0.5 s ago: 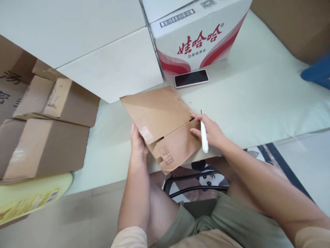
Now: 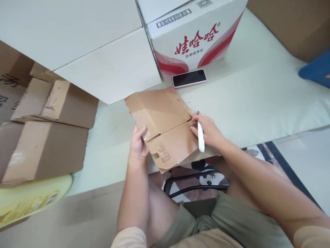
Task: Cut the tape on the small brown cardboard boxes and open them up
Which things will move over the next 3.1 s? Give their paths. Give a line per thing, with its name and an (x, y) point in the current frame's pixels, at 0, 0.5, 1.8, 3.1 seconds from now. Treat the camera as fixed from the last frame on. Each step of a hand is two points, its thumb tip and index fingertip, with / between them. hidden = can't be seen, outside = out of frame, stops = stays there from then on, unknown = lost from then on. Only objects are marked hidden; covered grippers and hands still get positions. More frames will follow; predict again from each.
small brown cardboard box with printed flap: (162, 127) (157, 120) (157, 110) (164, 118)
white utility knife: (200, 134) (224, 124) (221, 124) (206, 130)
right hand: (191, 129)/(190, 123) (198, 117)/(206, 118) (204, 111)/(204, 115) (194, 125)/(195, 119)

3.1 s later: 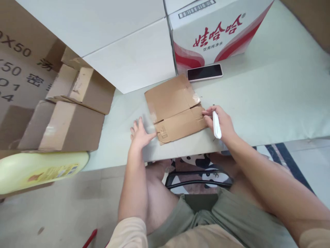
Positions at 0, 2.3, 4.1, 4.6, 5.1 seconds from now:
small brown cardboard box with printed flap: (175, 109) (170, 113) hidden hidden hidden
white utility knife: (216, 124) (232, 119) (283, 47) (163, 80) (49, 97)
small brown cardboard box with taped seam: (85, 88) (85, 88) (85, 88) (85, 88) (93, 93)
small brown cardboard box with tabbed flaps: (64, 127) (64, 127) (64, 127) (64, 127) (75, 130)
left hand: (157, 134)/(140, 117) (148, 116)/(153, 115) (141, 111)/(149, 114) (120, 123)/(126, 124) (115, 128)/(117, 130)
right hand: (205, 118)/(206, 112) (210, 115)/(222, 109) (259, 52)/(257, 55) (152, 99)/(152, 97) (69, 108)/(72, 107)

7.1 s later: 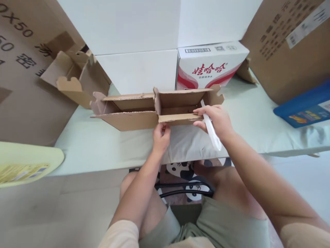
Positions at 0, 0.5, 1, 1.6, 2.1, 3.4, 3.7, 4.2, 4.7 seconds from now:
white utility knife: (211, 128) (253, 156) (258, 143) (231, 135) (234, 132) (247, 136) (250, 142) (250, 142) (247, 139)
small brown cardboard box with taped seam: (187, 107) (195, 134) (189, 133) (188, 128) (189, 126) (191, 123) (200, 128) (203, 130) (203, 130)
left hand: (170, 125)/(168, 130) (166, 123)/(163, 121) (162, 116)/(158, 112) (166, 122)/(161, 122) (181, 135)/(181, 124) (187, 135)/(192, 126) (199, 146)/(203, 131) (204, 146)/(210, 133) (204, 145)/(210, 133)
right hand: (192, 120)/(197, 117) (222, 138)/(222, 143) (225, 137)/(235, 134) (213, 126)/(224, 123) (220, 119)/(225, 118) (226, 129)/(216, 120) (215, 126)/(216, 128) (213, 126)/(215, 124) (215, 122)/(213, 126)

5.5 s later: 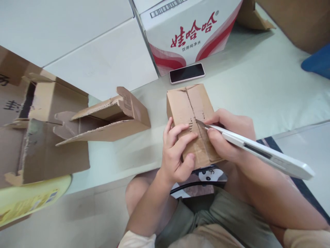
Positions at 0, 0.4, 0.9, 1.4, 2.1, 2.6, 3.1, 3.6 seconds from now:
white utility knife: (255, 149) (261, 149) (262, 146) (262, 144) (260, 145) (260, 145) (261, 144) (265, 144)
left hand: (195, 154)/(198, 136) (195, 154)/(198, 136) (199, 158)/(198, 137) (200, 159)/(198, 138) (196, 154)/(196, 138) (196, 154)/(196, 138) (195, 154)/(196, 139) (191, 152)/(194, 138)
right hand: (210, 129)/(206, 129) (214, 131)/(211, 132) (215, 129)/(212, 131) (216, 129)/(213, 131) (213, 131)/(210, 131) (214, 130)/(210, 130) (214, 130)/(211, 129) (219, 126)/(221, 126)

